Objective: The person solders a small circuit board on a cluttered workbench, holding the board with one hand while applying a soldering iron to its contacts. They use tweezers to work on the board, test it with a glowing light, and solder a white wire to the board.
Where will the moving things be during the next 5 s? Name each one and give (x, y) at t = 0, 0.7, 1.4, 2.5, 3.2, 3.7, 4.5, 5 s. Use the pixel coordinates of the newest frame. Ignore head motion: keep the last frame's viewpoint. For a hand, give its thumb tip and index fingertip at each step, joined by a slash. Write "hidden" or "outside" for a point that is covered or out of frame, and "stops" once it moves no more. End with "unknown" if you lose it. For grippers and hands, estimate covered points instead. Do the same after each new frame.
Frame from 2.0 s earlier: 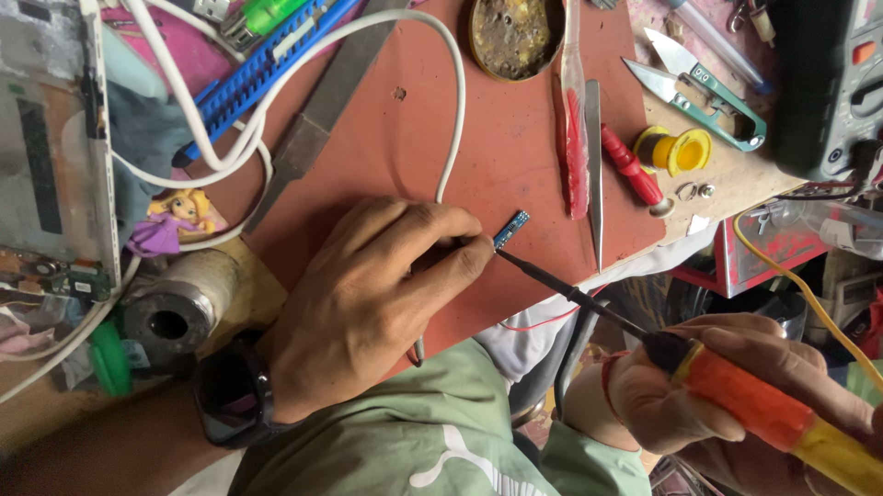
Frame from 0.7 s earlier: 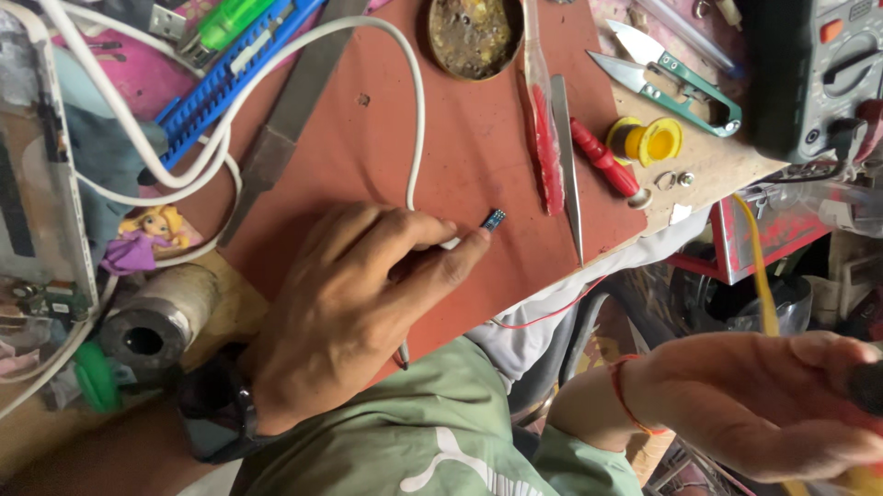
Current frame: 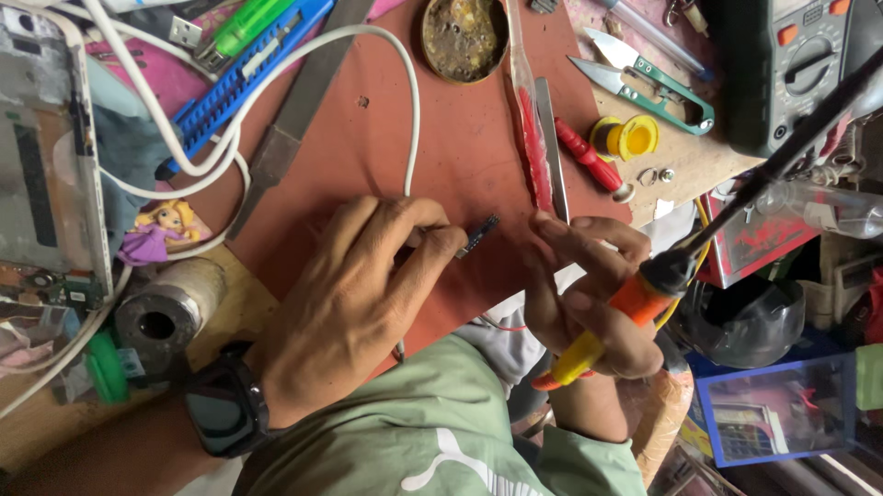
orange and yellow soldering iron: (662, 278) (829, 357) (640, 237) (761, 401) (647, 197) (653, 190) (628, 367) (611, 364)
small blue circuit board: (479, 234) (484, 233) (480, 241) (477, 221) (470, 212) (460, 207) (463, 214) (464, 214)
white USB cable: (352, 30) (351, 31) (347, 32) (350, 33) (344, 33) (348, 35) (339, 43) (339, 43)
right hand: (527, 247)/(589, 298) (710, 290)/(804, 311) (506, 237)/(564, 272) (722, 463)/(764, 380) (667, 270)/(713, 213) (679, 269)/(720, 211) (650, 391)/(694, 386) (634, 384)/(675, 376)

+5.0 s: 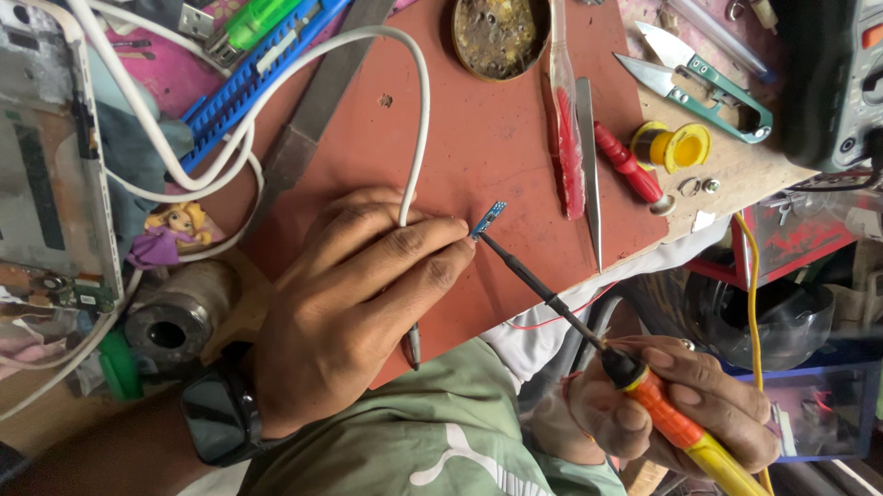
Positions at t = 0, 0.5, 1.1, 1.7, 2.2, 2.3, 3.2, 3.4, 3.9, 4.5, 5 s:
right hand: (656, 403)/(698, 393) (644, 401)/(692, 392) (636, 401)/(678, 396) (635, 404)/(673, 394) (633, 411)/(677, 399) (634, 407)/(676, 394) (632, 409)/(676, 398) (633, 408)/(677, 396) (630, 403)/(674, 395) (630, 409)/(676, 394) (636, 405)/(682, 396)

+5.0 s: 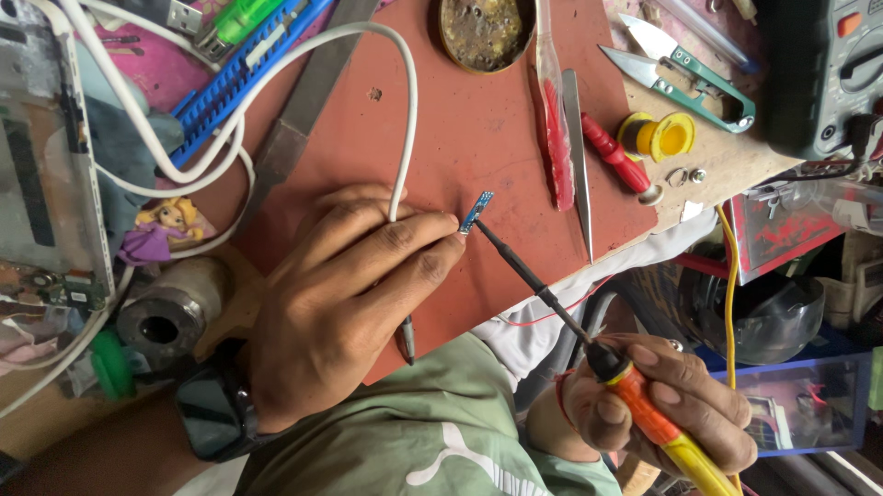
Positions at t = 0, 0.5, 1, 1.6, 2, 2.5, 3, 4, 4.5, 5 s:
orange and yellow soldering iron: (613, 371) (612, 375) (613, 374) (619, 369) (614, 371) (613, 373) (611, 375) (609, 376) (612, 372) (626, 382)
right hand: (630, 394)/(675, 386) (627, 400)/(670, 389) (629, 398)/(672, 386) (636, 394)/(675, 383) (630, 392)/(674, 381) (629, 395)/(668, 380) (629, 398)/(672, 389) (626, 396)/(667, 388) (627, 396)/(675, 385) (637, 405)/(681, 406)

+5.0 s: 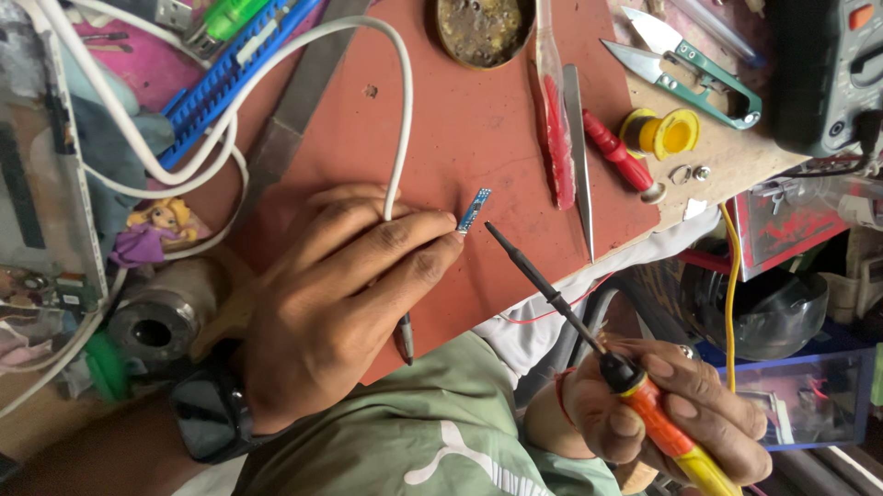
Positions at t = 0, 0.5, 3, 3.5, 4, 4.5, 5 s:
orange and yellow soldering iron: (628, 382) hidden (578, 316) (599, 371) (597, 360) stops
small blue circuit board: (473, 209) (463, 210) (336, 154) (453, 200) (479, 208) stops
white USB cable: (348, 22) (331, 23) hidden (329, 17) (342, 24) stops
left hand: (432, 269)/(453, 228) (416, 246)/(442, 221) (346, 149)/(359, 146) (391, 246)/(417, 232) (419, 264)/(455, 229) (428, 272)/(455, 231) (429, 274)/(457, 234)
right hand: (639, 405)/(683, 405) (763, 311)/(745, 313) (565, 354)/(612, 339) (595, 392)/(633, 386) (608, 380)/(643, 378) (611, 379)/(651, 384) (613, 382)/(651, 384)

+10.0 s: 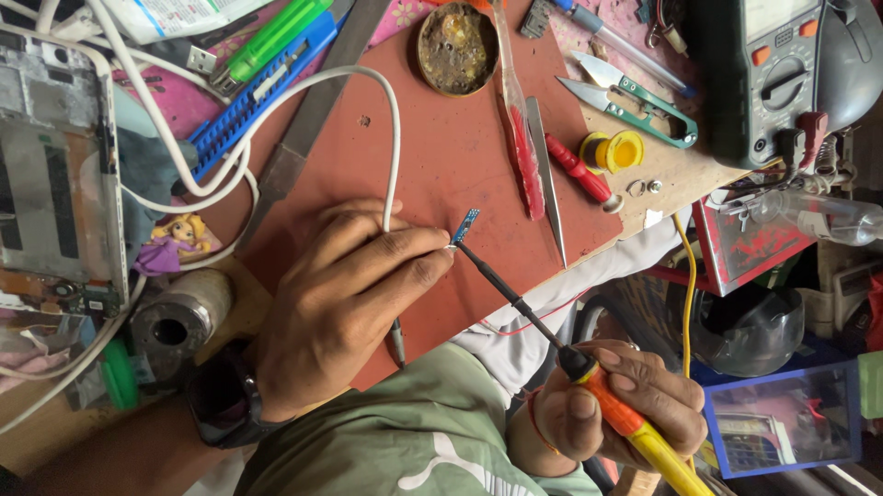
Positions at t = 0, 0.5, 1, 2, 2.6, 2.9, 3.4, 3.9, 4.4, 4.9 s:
orange and yellow soldering iron: (584, 369) (585, 370) (589, 369) (588, 371) (592, 368) (595, 368) (591, 369) (604, 380) (609, 379) (598, 395)
right hand: (600, 386)/(636, 388) (603, 387)/(640, 390) (602, 386)/(640, 389) (605, 387)/(642, 392) (605, 388)/(641, 390) (607, 386)/(644, 390) (605, 384)/(639, 387) (620, 400)/(653, 398) (627, 398)/(660, 401) (617, 412)/(654, 412)

